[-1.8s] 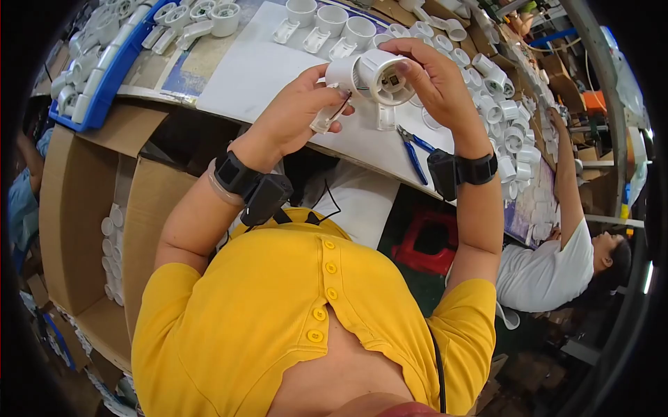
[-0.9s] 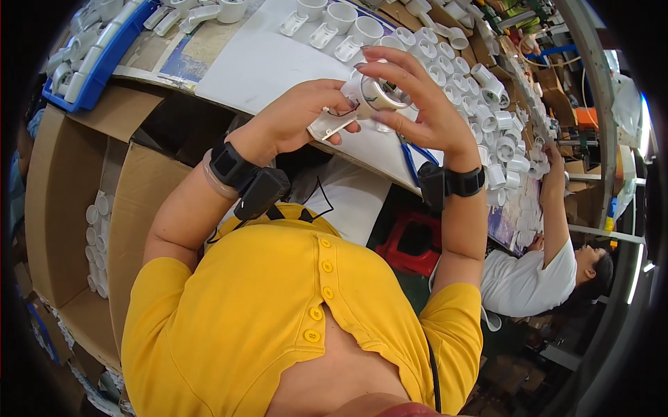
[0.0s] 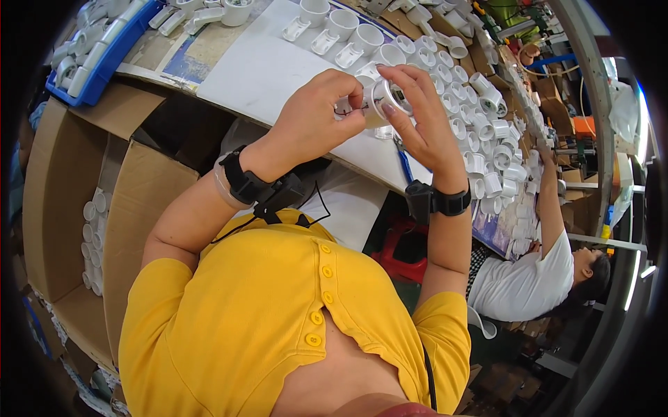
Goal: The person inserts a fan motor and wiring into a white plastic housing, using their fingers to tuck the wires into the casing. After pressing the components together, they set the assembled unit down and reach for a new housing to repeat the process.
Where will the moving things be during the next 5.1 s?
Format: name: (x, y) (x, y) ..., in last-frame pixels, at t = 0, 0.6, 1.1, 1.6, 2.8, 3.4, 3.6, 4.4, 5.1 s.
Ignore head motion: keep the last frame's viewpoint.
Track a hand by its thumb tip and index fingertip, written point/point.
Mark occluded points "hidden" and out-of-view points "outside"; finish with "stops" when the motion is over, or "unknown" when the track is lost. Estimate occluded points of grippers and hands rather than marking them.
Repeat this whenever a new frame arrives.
white plastic fan housing with handle: (360, 96) (364, 102) (375, 105) (373, 109) (362, 112) (360, 102) (356, 97) (358, 110) (364, 106)
left hand: (355, 115)/(354, 104) (356, 116)/(349, 107) (377, 128)/(365, 102) (368, 67)/(387, 84) (364, 75)/(368, 75) (351, 66)/(358, 73) (349, 64)/(362, 78) (360, 75)/(369, 86) (372, 138)/(371, 67)
right hand: (387, 110)/(381, 73) (382, 115)/(381, 75) (387, 124)/(390, 70) (392, 94)/(371, 67) (380, 89)/(359, 72) (412, 95)/(403, 93) (413, 104)/(402, 97) (385, 102)/(389, 95) (435, 88)/(413, 73)

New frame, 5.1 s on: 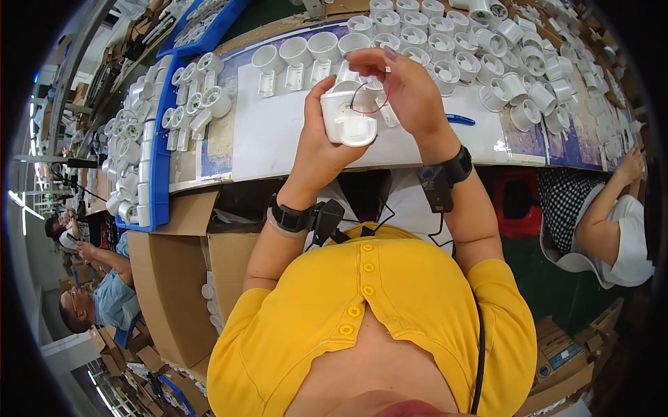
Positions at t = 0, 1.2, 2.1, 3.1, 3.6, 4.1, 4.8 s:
white plastic fan housing with handle: (347, 116) (337, 111) (353, 130) (343, 128) (341, 128) (350, 127) (349, 131)
left hand: (372, 139)/(329, 78) (363, 128)/(327, 82) (372, 148)/(344, 96) (366, 146)/(334, 94) (363, 142)/(327, 91) (375, 145)/(309, 78) (377, 154)/(321, 77)
right hand: (378, 57)/(350, 61) (358, 102)/(331, 79) (348, 57)/(332, 48) (340, 90)/(326, 96) (338, 90)/(324, 96) (345, 92)/(323, 94) (338, 97)/(323, 104)

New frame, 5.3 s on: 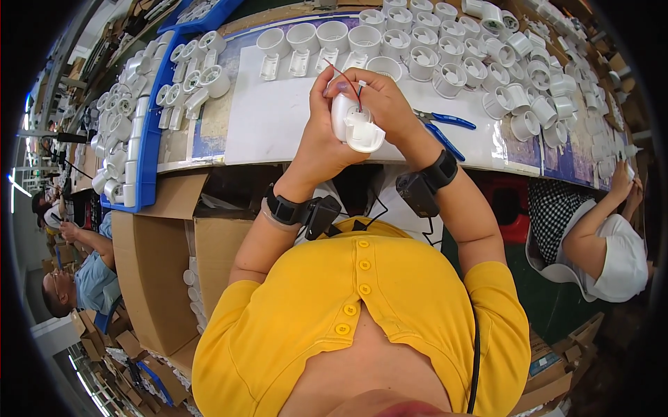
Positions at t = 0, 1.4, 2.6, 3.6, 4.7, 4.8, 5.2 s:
white plastic fan housing with handle: (353, 122) (362, 91) (304, 92) (297, 66) (279, 95) (282, 98) (291, 99)
left hand: (376, 144)/(328, 67) (329, 78)/(334, 62) (291, 115)/(271, 66) (269, 85)/(238, 60) (284, 86)/(270, 62) (287, 87)/(272, 65) (315, 88)/(289, 68)
right hand: (347, 88)/(329, 93) (369, 77)/(356, 61) (315, 130)/(316, 56) (308, 64)/(308, 28) (298, 88)/(296, 62) (300, 84)/(295, 63) (318, 74)/(308, 60)

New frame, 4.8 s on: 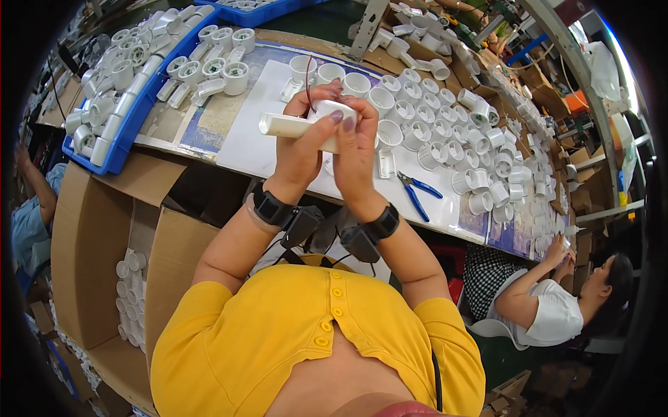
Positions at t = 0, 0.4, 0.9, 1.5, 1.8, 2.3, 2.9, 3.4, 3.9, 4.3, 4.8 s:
white plastic fan housing with handle: (322, 124) (319, 128) (347, 145) (274, 34) (269, 37) (264, 43) stops
white fan motor insert with wires: hidden hidden (362, 132) (274, 25) (270, 32) stops
white plastic fan housing with handle: (301, 71) (301, 71) (301, 71) (301, 71) (301, 71) (301, 71) (301, 71) (301, 71) (291, 68) (265, 72) (272, 118)
left hand: (333, 117)/(327, 93) (351, 128)/(336, 101) (332, 184)/(332, 141) (276, 48)/(263, 43) (270, 47)/(260, 42) (255, 40)/(248, 36) (240, 85)/(243, 57) (250, 77)/(242, 51) (294, 86)/(273, 59) (249, 93)/(252, 72) (257, 133)/(260, 112)
right hand: (344, 120)/(345, 100) (358, 117)/(354, 103) (356, 145)/(360, 115) (346, 168)/(346, 154) (367, 178)/(366, 171) (365, 180)/(361, 175) (360, 197)/(355, 192) (362, 199)/(357, 194) (373, 227)/(370, 222) (426, 230)/(423, 224) (503, 118)/(501, 112)

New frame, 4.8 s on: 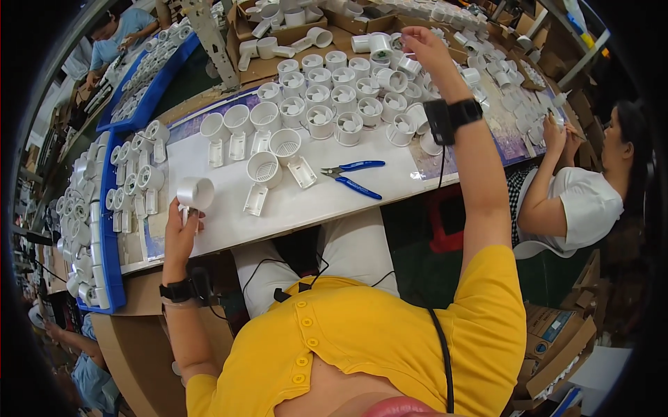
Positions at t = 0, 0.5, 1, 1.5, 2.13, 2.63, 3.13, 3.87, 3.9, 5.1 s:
white plastic fan housing with handle: (194, 196) (187, 197) (171, 169) (201, 142) (236, 157) (226, 156) (233, 167) (225, 168) (225, 168) (231, 171)
white fan motor insert with wires: (391, 80) (392, 68) (314, 80) (263, 144) (288, 179) (292, 163) (285, 171) (280, 168) (279, 169) (271, 173)
left hand: (194, 214)/(186, 195) (195, 211)/(191, 200) (199, 186)/(191, 173) (242, 169)/(210, 144) (257, 184)/(236, 154) (232, 179)/(233, 162) (249, 191)/(224, 165) (232, 190)/(216, 166) (231, 189)/(216, 166) (233, 194)/(221, 168)
right hand: (401, 38)/(398, 34) (390, 76)/(404, 61) (322, 98)/(329, 62) (266, 170)/(278, 115) (271, 197)/(259, 162) (275, 176)/(274, 170) (266, 178)/(262, 173) (269, 183)/(263, 178) (268, 181)/(263, 176) (261, 182)/(253, 176)

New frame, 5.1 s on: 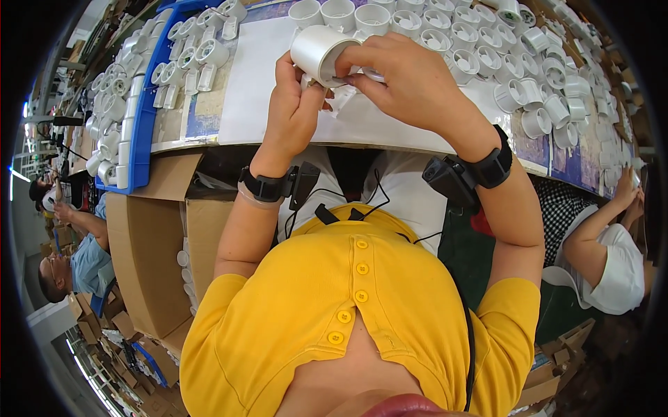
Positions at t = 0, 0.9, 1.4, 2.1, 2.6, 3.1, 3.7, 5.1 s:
white plastic fan housing with handle: (324, 57) (316, 62) (329, 79) (339, 80) (344, 76) (341, 77) (336, 75) (328, 84)
white fan motor insert with wires: (371, 75) (362, 116) (362, 118) (362, 118) (365, 117) (366, 116) hidden (358, 118)
left hand: (316, 83)/(308, 52) (313, 86)/(307, 61) (324, 100)/(316, 78) (329, 101)/(322, 72) (337, 96)/(331, 64) (338, 96)/(332, 67) (338, 94)/(329, 73) (327, 106)/(318, 70)
right hand: (359, 79)/(351, 70) (345, 85)/(337, 76) (355, 96)/(349, 91) (352, 98)/(348, 91) (363, 99)/(354, 93) (362, 99)/(354, 91) (356, 97)/(353, 88) (358, 105)/(349, 98)

